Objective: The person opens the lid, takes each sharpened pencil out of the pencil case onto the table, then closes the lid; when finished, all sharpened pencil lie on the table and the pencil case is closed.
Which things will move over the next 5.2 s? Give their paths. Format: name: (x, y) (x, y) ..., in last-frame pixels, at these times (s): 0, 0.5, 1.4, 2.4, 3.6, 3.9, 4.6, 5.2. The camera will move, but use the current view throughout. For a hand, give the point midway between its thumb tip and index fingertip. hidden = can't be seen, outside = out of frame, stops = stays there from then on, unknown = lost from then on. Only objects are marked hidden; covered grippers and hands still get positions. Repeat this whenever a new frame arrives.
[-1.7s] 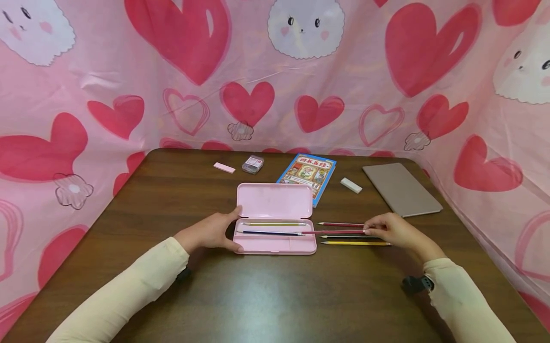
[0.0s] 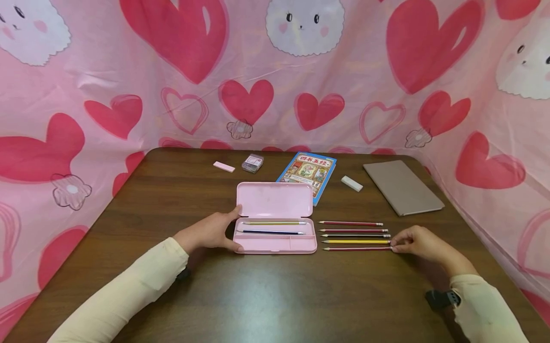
pale yellow pencil: (275, 223) (275, 223) (275, 223) (274, 225) (281, 228) (290, 224) (319, 230) (343, 240)
right hand: (394, 253) (389, 242) (344, 225) (300, 231) (307, 229) (317, 227) (346, 231) (371, 243)

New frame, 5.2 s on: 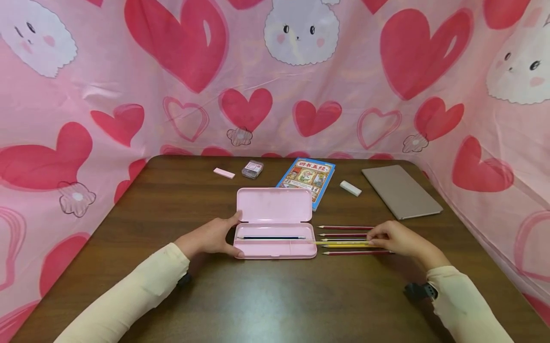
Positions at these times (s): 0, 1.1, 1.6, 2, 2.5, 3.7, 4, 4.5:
pale yellow pencil: (341, 243) (355, 259) (352, 259) stops
right hand: (371, 246) (387, 262) (385, 259) (369, 250) (347, 244) (302, 240) stops

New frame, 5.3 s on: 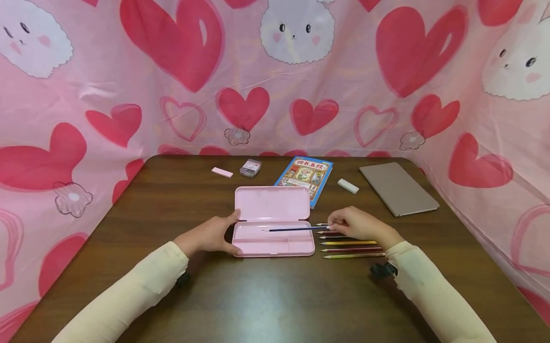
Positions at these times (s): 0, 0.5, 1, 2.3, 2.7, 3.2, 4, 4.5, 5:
dark blue pencil: (297, 229) (323, 241) (347, 258) stops
right hand: (331, 231) (360, 244) (386, 261) (388, 258) (361, 239) (330, 232) (306, 237) stops

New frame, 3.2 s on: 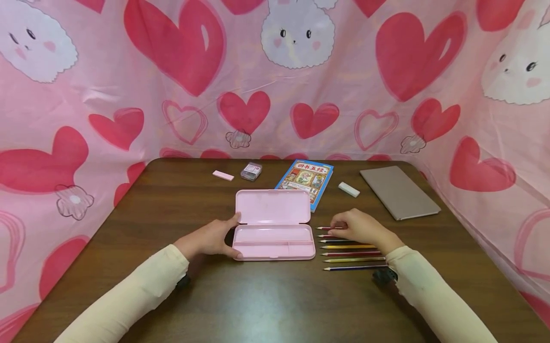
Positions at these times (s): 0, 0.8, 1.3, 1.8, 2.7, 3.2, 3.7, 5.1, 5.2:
teal pencil: hidden hidden hidden (276, 237) (293, 229) (317, 233) (337, 246) (356, 271) (356, 271)
right hand: (331, 236) (306, 240) (303, 241) (303, 241) (330, 232) (357, 239) (380, 252) (395, 275) (395, 275)

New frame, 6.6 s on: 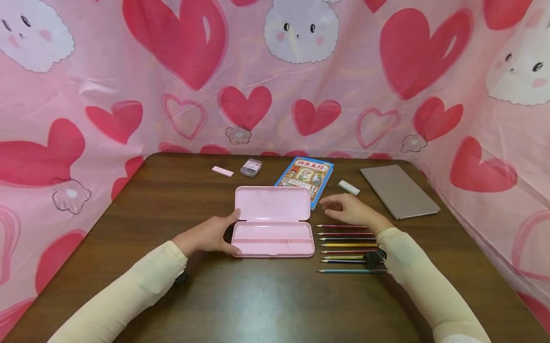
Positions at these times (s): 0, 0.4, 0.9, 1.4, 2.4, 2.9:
pink pencil case: (273, 223) (273, 223) (272, 223) (273, 234) stops
left hand: (240, 233) (240, 233) (241, 236) (238, 238) (249, 240) (251, 240)
right hand: (324, 209) (313, 193) (310, 196) (307, 217) (296, 245) (296, 245)

